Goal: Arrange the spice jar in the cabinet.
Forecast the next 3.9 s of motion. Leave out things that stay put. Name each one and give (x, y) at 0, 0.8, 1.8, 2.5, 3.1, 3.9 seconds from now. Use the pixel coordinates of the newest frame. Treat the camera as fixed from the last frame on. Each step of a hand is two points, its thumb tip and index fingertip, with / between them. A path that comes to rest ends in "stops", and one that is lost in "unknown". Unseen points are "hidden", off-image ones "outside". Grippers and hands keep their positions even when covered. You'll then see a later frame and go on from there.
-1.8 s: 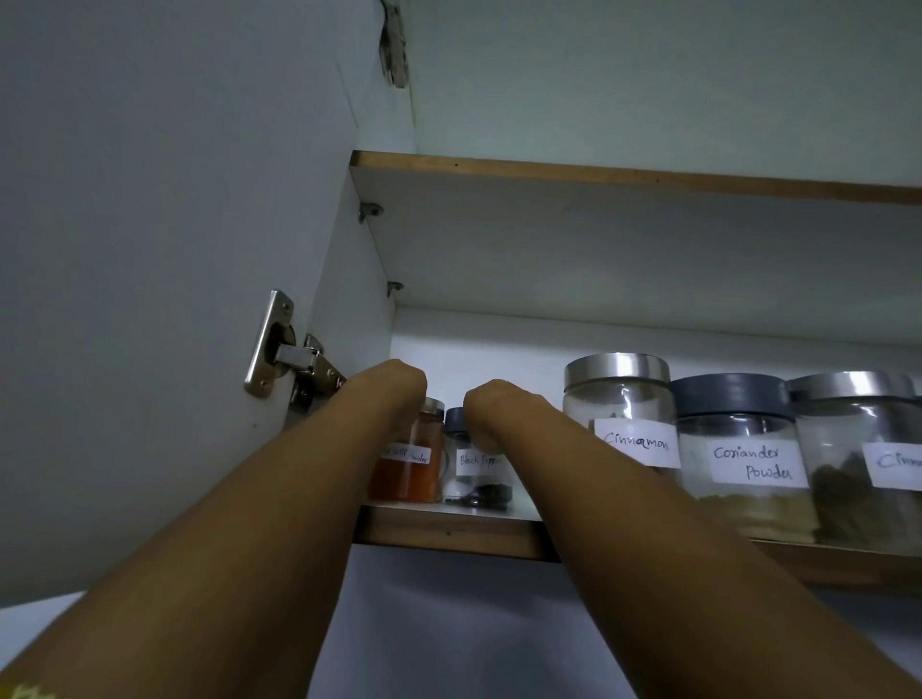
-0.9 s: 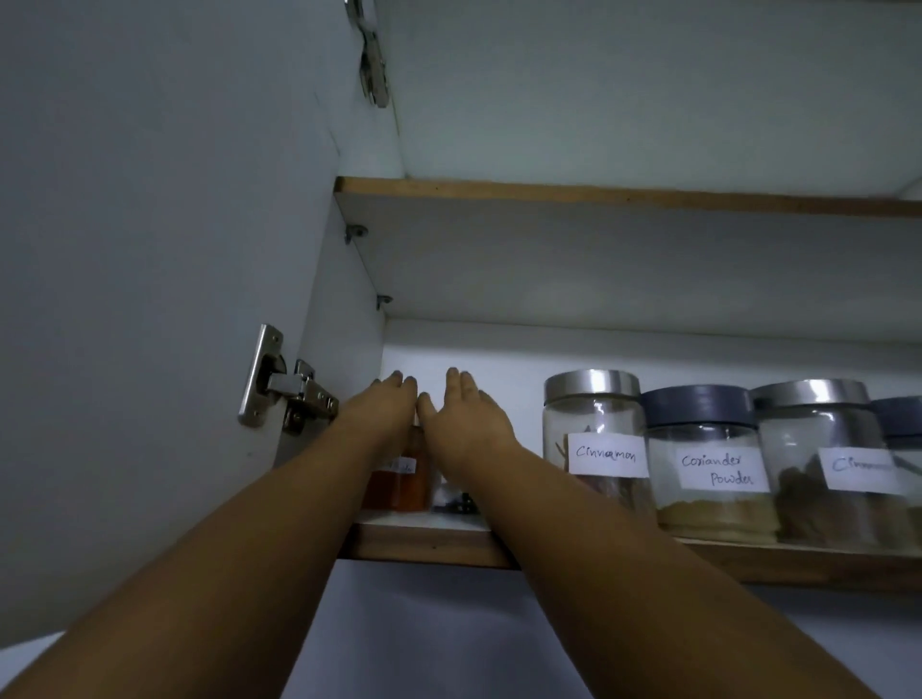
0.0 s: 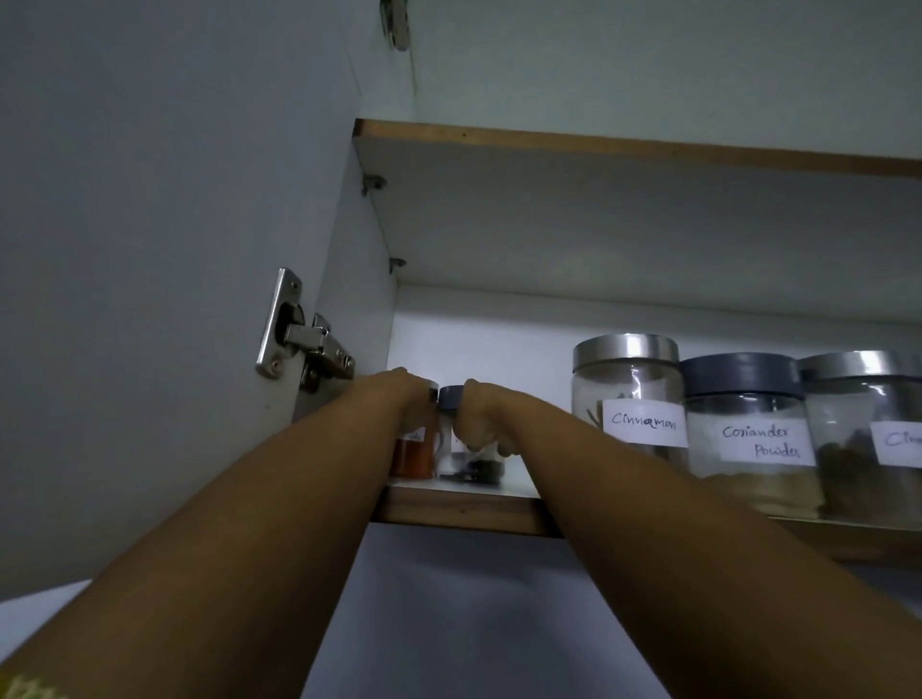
red chilli powder jar with steel lid: (415, 437) (417, 417) stops
black pepper jar with grey lid: (468, 438) (493, 420) stops
cinnamon jar with steel lid: (630, 404) (630, 404) (594, 434) (558, 444) (557, 443) hidden
coriander powder jar with grey lid: (751, 435) (751, 435) (674, 445) (611, 449) (603, 447) (595, 459)
left hand: (425, 414)/(437, 390) (634, 320)/(616, 280) (591, 363)/(594, 365) (552, 401)/(554, 394) (549, 406)/(550, 401) (896, 359)/(827, 316)
right hand: (460, 428)/(465, 409) (661, 295)/(645, 280) (691, 399)/(689, 388) (629, 421)/(628, 417) (643, 429)/(617, 415) (882, 323)/(849, 310)

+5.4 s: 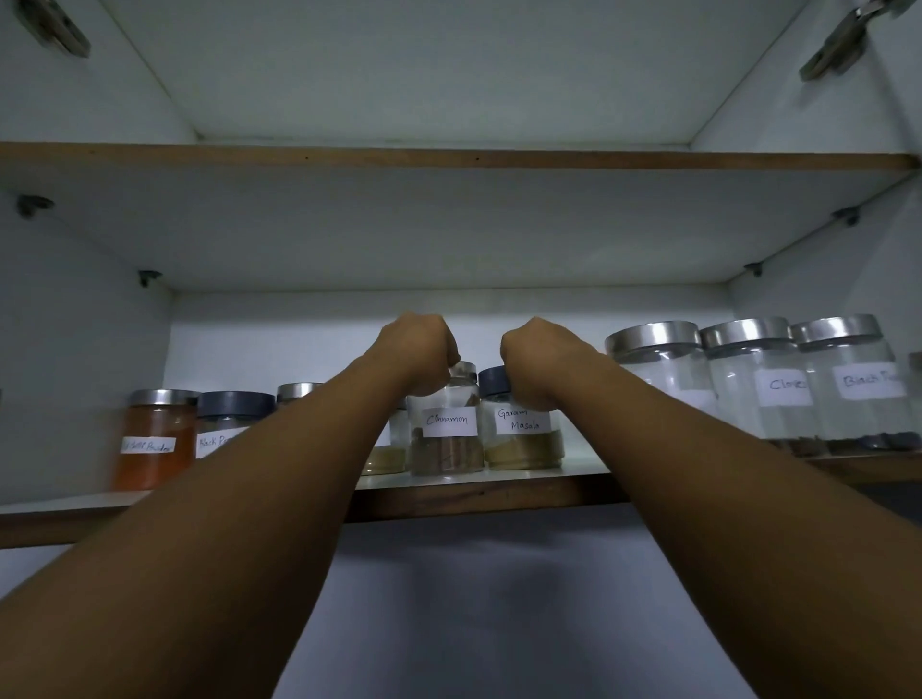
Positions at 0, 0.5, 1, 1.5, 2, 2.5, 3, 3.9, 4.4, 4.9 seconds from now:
cinnamon jar with steel lid: (447, 421) (442, 424) (443, 426) (443, 434) (439, 401) stops
garam masala jar with grey lid: (520, 421) (509, 425) (501, 426) (504, 434) (507, 415) stops
fennel jar with steel lid: (663, 368) (663, 368) (663, 368) (663, 368) (663, 368) (663, 368) (663, 368) (651, 399) (597, 409) (571, 418)
cloves jar with steel lid: (764, 386) (764, 386) (764, 386) (764, 386) (764, 386) (764, 386) (764, 386) (727, 395) (674, 404) (635, 414)
left hand: (443, 363)/(452, 358) (432, 373)/(443, 381) (425, 389)/(439, 388) (457, 406)/(471, 382) (448, 438)/(462, 416) (500, 465)/(517, 447) (633, 439)/(614, 403) (681, 337)/(663, 319) (611, 369)/(600, 345) (569, 376)/(574, 362)
right hand: (518, 381)/(516, 373) (504, 390)/(503, 384) (503, 408)/(493, 405) (493, 424)/(475, 371) (475, 433)/(468, 400) (617, 491)/(611, 458) (806, 378)/(770, 348) (729, 347)/(712, 323) (696, 352)/(657, 338) (655, 375)/(637, 375)

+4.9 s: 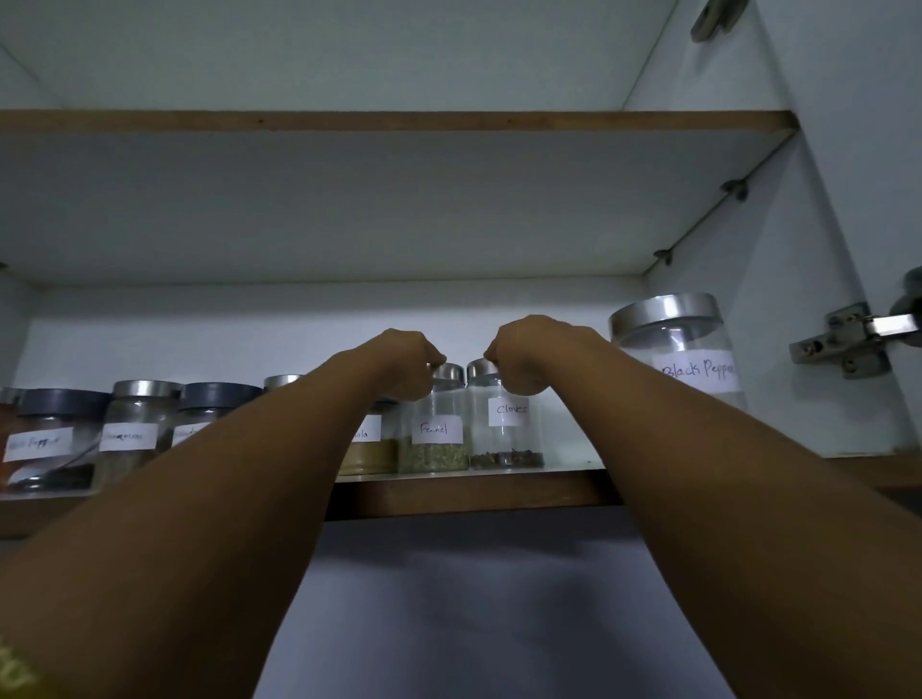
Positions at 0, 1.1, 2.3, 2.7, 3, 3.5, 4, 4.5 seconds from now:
black pepper jar with steel lid: (677, 368) (677, 368) (603, 406) (581, 415) (570, 418) (567, 417) (558, 415) (551, 404)
left hand: (422, 374)/(441, 359) (450, 384)/(465, 354) (399, 435)/(331, 481) (407, 437)/(338, 473) (403, 439)/(337, 471) (391, 438)/(339, 471) (390, 439)/(338, 476) outside
right hand: (512, 371)/(504, 373) (502, 403)/(478, 359) (608, 349)/(588, 350) (587, 377)/(576, 376) (575, 399)/(555, 365) (582, 451)/(575, 358) (574, 453)/(568, 347) (350, 466)/(394, 377)

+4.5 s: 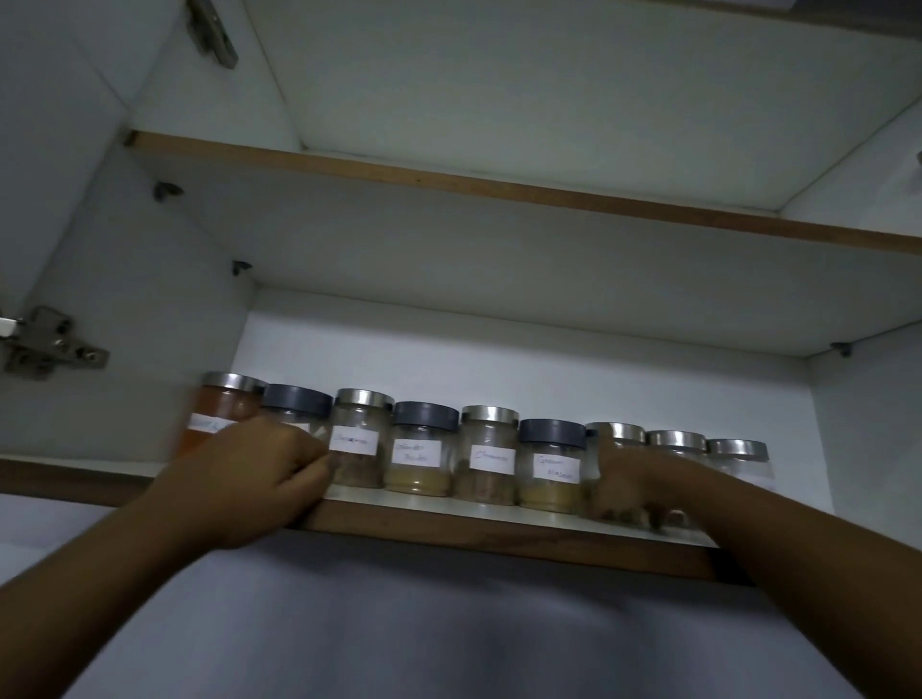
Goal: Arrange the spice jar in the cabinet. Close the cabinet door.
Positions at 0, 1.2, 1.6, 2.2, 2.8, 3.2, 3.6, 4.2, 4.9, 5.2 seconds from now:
black pepper jar with grey lid: (294, 412) (294, 412) (286, 431) stops
wooden cabinet door with white inside: (50, 130) (50, 130) (50, 130) (50, 130) (50, 130) (50, 130) (50, 130) (50, 130) outside outside
left hand: (334, 461)/(292, 494) (300, 443)/(260, 467) (147, 425)/(109, 452) (117, 432)/(83, 461) (138, 430)/(111, 460) (159, 476)/(125, 475) (13, 582)/(79, 461) unknown
right hand: (583, 509)/(603, 428) (319, 437)/(327, 422) (320, 470)/(296, 422) (272, 463)/(285, 430) (242, 484)/(305, 484) (232, 547)/(316, 488) outside/(283, 507) unknown

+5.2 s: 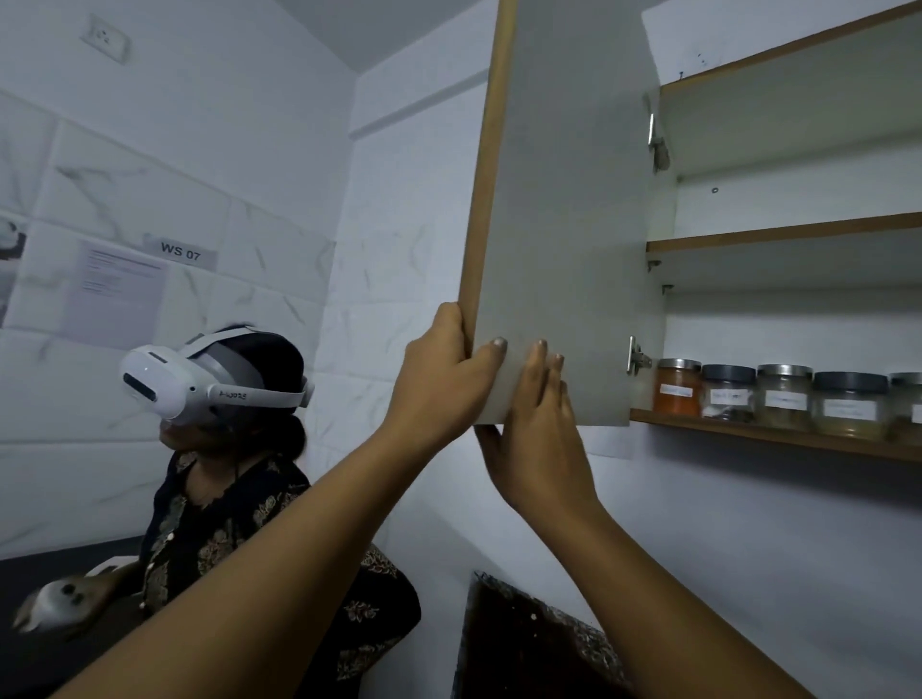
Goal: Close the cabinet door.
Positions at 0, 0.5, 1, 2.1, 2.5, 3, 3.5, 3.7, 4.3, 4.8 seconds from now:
wooden cabinet door with white inside: (562, 216) (714, 201) (781, 219) (788, 302) (827, 311) (839, 276) stops
left hand: (499, 325)/(486, 312) (916, 401)/(847, 331) outside outside outside outside unknown
right hand: (470, 406)/(543, 334) (741, 464)/(766, 416) outside outside outside outside unknown

